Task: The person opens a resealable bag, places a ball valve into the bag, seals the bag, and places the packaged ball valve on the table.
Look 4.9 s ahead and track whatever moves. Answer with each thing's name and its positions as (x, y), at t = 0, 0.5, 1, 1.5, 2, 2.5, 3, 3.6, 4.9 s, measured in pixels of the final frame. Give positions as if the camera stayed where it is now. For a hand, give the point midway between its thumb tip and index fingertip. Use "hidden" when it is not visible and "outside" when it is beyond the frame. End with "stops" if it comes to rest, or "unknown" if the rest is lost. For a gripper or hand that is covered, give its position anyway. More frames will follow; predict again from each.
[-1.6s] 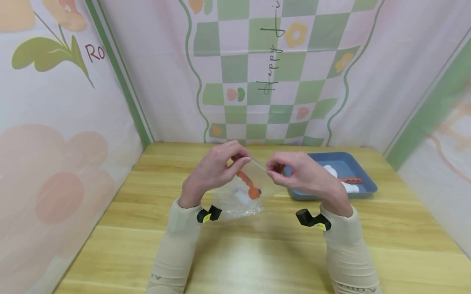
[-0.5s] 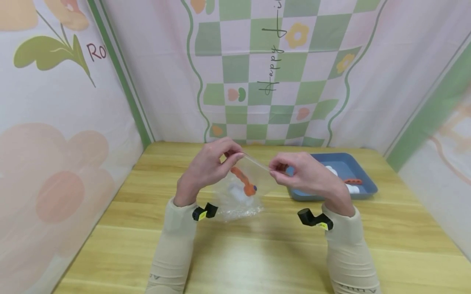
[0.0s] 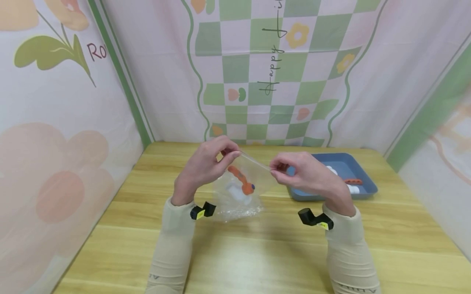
clear zip bag containing a ball valve: (244, 185) (244, 183) (244, 182) (244, 181) (245, 180) (254, 186) (259, 201) (266, 243) (264, 233)
left hand: (249, 155) (246, 154) (244, 153) (243, 151) (243, 151) (246, 166) (250, 181) (255, 224) (248, 204)
right hand: (282, 174) (286, 173) (288, 172) (289, 172) (290, 170) (292, 169) (296, 182) (293, 219) (286, 206)

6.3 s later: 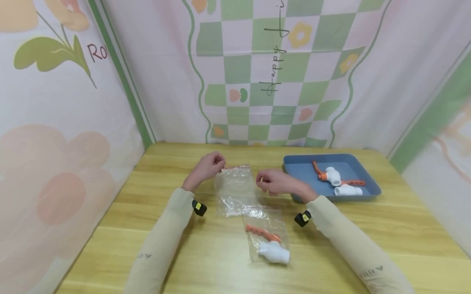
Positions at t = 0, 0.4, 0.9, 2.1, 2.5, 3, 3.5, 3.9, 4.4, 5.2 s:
empty clear zip bag: (237, 190) (237, 190) (239, 189) (240, 179) (248, 172) (261, 165) (272, 158) (274, 155) (267, 152) (263, 165)
left hand: (235, 163) (229, 167) (228, 172) (232, 150) (241, 141) (261, 145) (272, 157) (281, 167) (280, 165) (273, 171)
right hand: (267, 185) (264, 188) (263, 190) (266, 175) (265, 160) (271, 146) (276, 154) (286, 154) (280, 167) (276, 175)

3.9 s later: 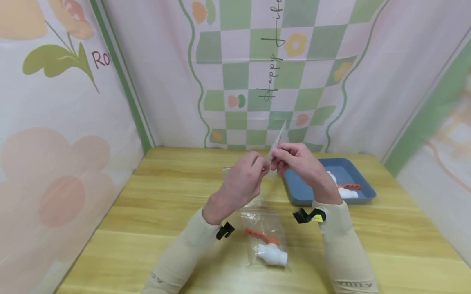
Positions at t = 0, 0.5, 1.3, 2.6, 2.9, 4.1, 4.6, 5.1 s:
empty clear zip bag: (270, 157) (263, 154) (258, 166) (266, 180) (265, 180) (266, 179) (267, 180) (263, 171)
left hand: (277, 169) (277, 168) (270, 173) (272, 190) (271, 189) (272, 185) (272, 185) (268, 181)
right hand: (282, 157) (276, 169) (272, 177) (279, 187) (278, 186) (279, 184) (281, 185) (281, 178)

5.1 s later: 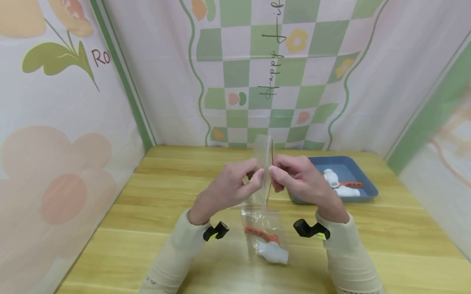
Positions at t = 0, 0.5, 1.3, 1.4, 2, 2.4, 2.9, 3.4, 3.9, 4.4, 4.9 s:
empty clear zip bag: (263, 169) (261, 167) (266, 167) (267, 167) (265, 167) (265, 167) (262, 170) (262, 170) (258, 176) (254, 179) (256, 175)
left hand: (268, 179) (261, 174) (254, 170) (253, 170) (249, 167) (245, 167) (242, 171) (250, 180) (250, 183) (258, 181) (259, 174)
right hand: (281, 176) (282, 170) (287, 167) (288, 167) (290, 164) (294, 161) (297, 161) (287, 160) (280, 168) (268, 175) (269, 161)

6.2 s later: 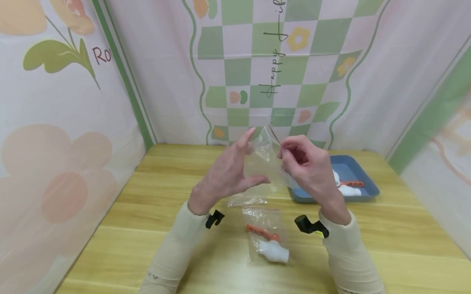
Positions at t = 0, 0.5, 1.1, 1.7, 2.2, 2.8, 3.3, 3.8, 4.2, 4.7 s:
empty clear zip bag: (264, 159) (273, 155) (268, 148) (262, 143) stops
left hand: (273, 159) (279, 159) (266, 154) (262, 151) (261, 155) (260, 156) (261, 157) (261, 156) stops
right hand: (291, 150) (303, 140) (314, 139) (325, 136) (326, 147) (329, 160) (334, 167) (331, 171) (330, 173) (330, 176)

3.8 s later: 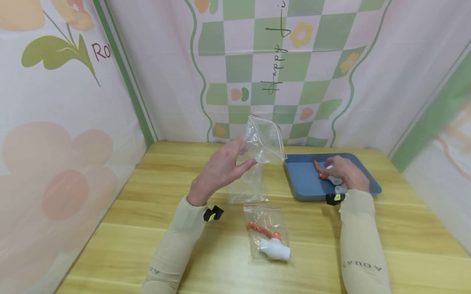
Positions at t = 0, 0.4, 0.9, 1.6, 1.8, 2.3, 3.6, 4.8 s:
white ball valve with orange handle: (333, 176) (333, 175) (333, 175) (331, 175) (327, 176) (325, 174) (315, 156) (320, 144)
right hand: (333, 170) (333, 171) (332, 174) (328, 174) (326, 177) (325, 176) (321, 151) (329, 136)

